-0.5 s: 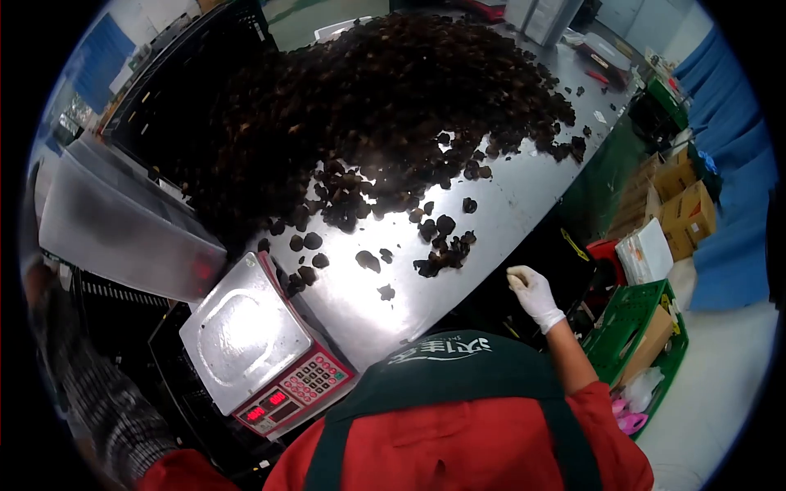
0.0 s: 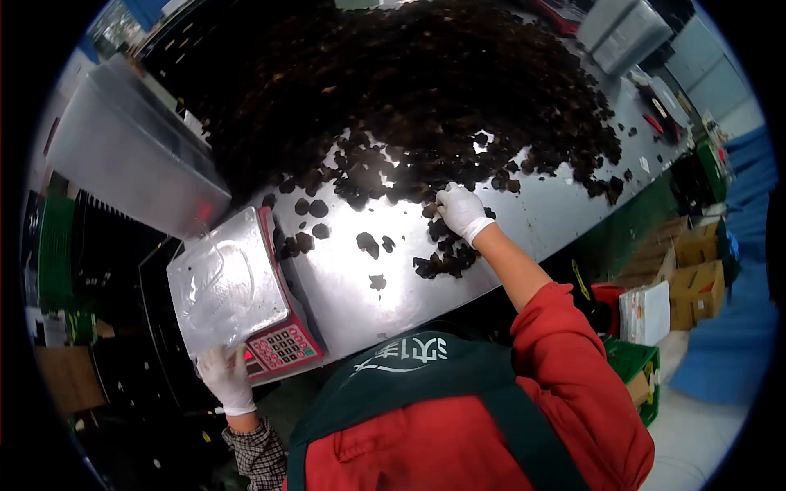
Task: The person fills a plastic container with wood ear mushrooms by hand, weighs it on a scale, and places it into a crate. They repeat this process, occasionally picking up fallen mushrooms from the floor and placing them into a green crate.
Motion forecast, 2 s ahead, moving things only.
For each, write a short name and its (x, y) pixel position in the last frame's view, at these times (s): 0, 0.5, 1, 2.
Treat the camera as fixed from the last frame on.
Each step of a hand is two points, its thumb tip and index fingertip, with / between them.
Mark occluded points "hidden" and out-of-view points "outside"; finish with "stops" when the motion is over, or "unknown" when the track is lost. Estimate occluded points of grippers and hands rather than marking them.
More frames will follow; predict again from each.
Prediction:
a few dark wood ear mushroom pieces: (371, 244) (369, 245) (346, 263) (371, 256)
small clump of wood ear mushrooms: (446, 261) (446, 261) (447, 263) (488, 239)
left hand: (240, 350)/(223, 346) (378, 262)/(368, 243) (344, 260)/(342, 249) (369, 254)/(370, 252)
right hand: (438, 209)/(442, 204) (551, 234)/(552, 232) (472, 273)/(471, 247) (494, 237)/(492, 228)

